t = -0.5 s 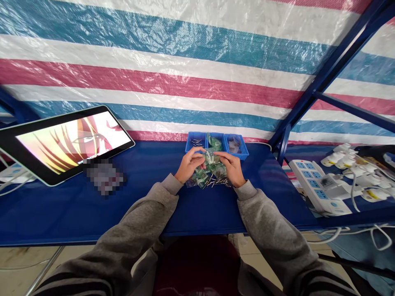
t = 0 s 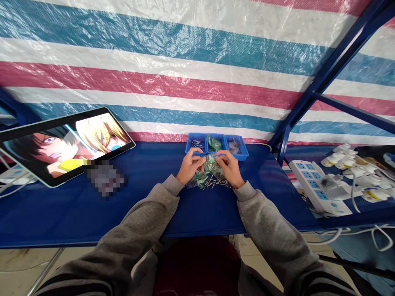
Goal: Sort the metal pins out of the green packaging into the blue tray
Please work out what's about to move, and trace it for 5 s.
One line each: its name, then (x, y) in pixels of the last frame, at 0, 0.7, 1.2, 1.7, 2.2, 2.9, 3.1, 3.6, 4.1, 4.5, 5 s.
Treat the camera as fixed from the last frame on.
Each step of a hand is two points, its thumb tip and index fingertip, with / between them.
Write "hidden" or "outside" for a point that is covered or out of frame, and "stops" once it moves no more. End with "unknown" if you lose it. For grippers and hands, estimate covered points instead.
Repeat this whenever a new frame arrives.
small green plastic packet: (210, 160) (208, 158) (209, 159) (207, 157) (220, 135) (222, 138) (212, 142) (212, 142) (212, 142) (216, 139) (215, 144)
left hand: (207, 158)/(206, 156) (205, 157)/(204, 153) (208, 159)/(207, 156) (203, 151)/(203, 148) (196, 151)/(197, 152) (202, 160)/(202, 163) (202, 160)/(202, 163) (195, 149)/(198, 147) (199, 152)/(196, 149) (219, 132)/(215, 129) (208, 174)/(204, 170)
right hand: (215, 158)/(213, 156) (217, 157)/(212, 155) (212, 157)/(212, 158) (212, 156)/(211, 158) (221, 149)/(222, 153) (228, 141)/(225, 136) (227, 133)/(222, 131) (221, 146)/(216, 145) (223, 150)/(219, 150) (227, 148)/(222, 149) (214, 166)/(215, 166)

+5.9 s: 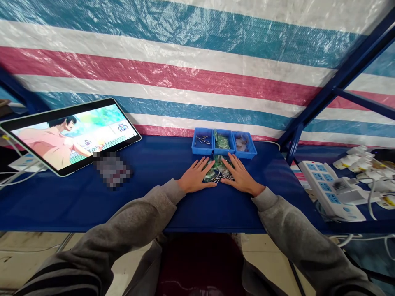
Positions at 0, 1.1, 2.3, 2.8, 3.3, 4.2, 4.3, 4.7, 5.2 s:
left hand: (217, 185)/(215, 161) (213, 177)/(211, 173) (216, 157)/(216, 157) (214, 157)/(215, 155) (212, 155)/(211, 157) (212, 153)/(212, 154) (212, 153)/(211, 156) (213, 154)/(213, 161) (209, 151)/(211, 151)

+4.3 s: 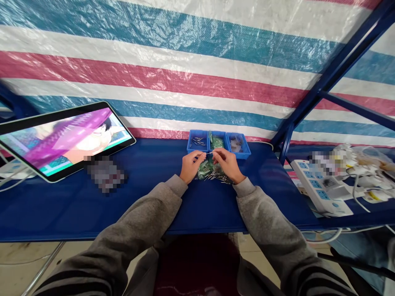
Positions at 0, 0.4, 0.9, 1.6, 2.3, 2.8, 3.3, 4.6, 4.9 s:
thin metal pin: (209, 153) (211, 155) (209, 153) (209, 158) (209, 156) (210, 158) (201, 142) hidden hidden
left hand: (207, 154)/(207, 157) (208, 155)/(209, 162) (204, 153)/(206, 152) (208, 156)/(209, 153) (208, 155)/(207, 156) (210, 158)/(209, 162) (202, 142)/(199, 153) (203, 150)/(200, 155) (208, 154)/(205, 156)
right hand: (213, 153)/(212, 155) (213, 156)/(214, 158) (214, 155)/(212, 157) (210, 159)/(210, 161) (212, 156)/(212, 163) (212, 157)/(211, 160) (217, 152)/(219, 164) (211, 156)/(212, 156) (212, 156)/(215, 162)

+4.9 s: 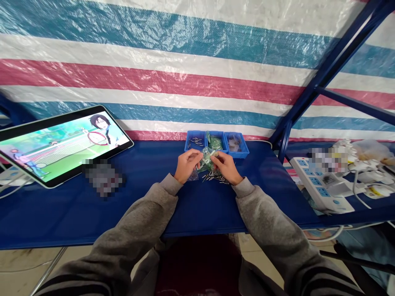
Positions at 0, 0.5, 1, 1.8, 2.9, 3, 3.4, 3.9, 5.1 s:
small green plastic packet: (207, 156) (206, 159) (206, 159) (209, 158) (210, 161) (211, 159) (209, 157) (207, 157) (215, 143)
left hand: (205, 155)/(203, 157) (203, 152)/(205, 152) (206, 157)/(204, 159) (208, 160)/(205, 158) (210, 161)/(209, 156) (208, 159)/(205, 150) (209, 159)/(206, 158) (202, 151)/(204, 155) (198, 152)/(197, 158)
right hand: (210, 157)/(213, 163) (212, 159)/(208, 157) (209, 160)/(207, 149) (210, 157)/(208, 153) (212, 156)/(210, 153) (216, 154)/(210, 149) (210, 158)/(210, 153) (211, 156)/(211, 157) (224, 149)/(227, 141)

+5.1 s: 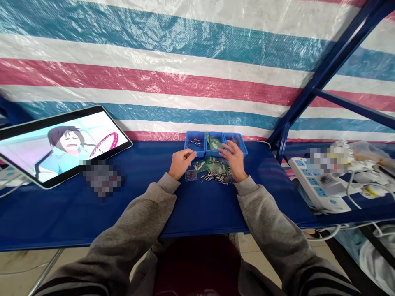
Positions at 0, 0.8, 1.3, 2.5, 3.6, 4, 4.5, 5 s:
left hand: (197, 152)/(196, 159) (202, 159)/(204, 158) (207, 159)/(202, 145) (206, 157)/(204, 157) (207, 159)/(203, 148) (204, 155)/(206, 159) (205, 156)/(200, 149) (208, 160)/(206, 151)
right hand: (223, 149)/(226, 142) (212, 156)/(211, 153) (213, 155)/(211, 147) (211, 157)/(209, 156) (213, 155)/(210, 150) (212, 156)/(211, 157) (214, 157)/(208, 154) (213, 155)/(211, 152)

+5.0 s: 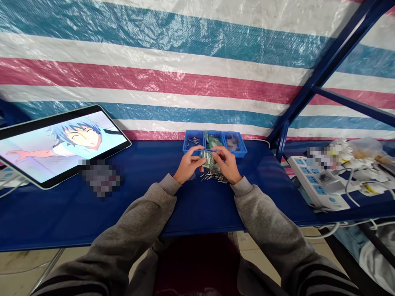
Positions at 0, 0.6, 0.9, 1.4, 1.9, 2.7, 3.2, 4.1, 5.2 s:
small green plastic packet: (208, 159) (208, 158) (206, 158) (204, 154) (207, 158) (206, 158) (213, 142) hidden hidden
small clear bag of pins: (191, 176) (191, 176) (191, 176) (191, 176) (191, 176) (191, 176) (191, 176) (206, 155) (208, 154)
left hand: (208, 159)/(206, 150) (206, 158)/(204, 154) (203, 154)/(203, 157) (203, 156)/(201, 148) (207, 159)/(206, 155) (204, 155)/(200, 148) (194, 149)/(194, 152) (208, 159)/(201, 157) (207, 158)/(205, 159)
right hand: (213, 154)/(210, 151) (213, 154)/(209, 150) (209, 158)/(206, 158) (211, 157)/(207, 152) (211, 155)/(210, 153) (210, 162)/(204, 156) (218, 148)/(220, 145) (209, 157)/(210, 160) (210, 155)/(210, 156)

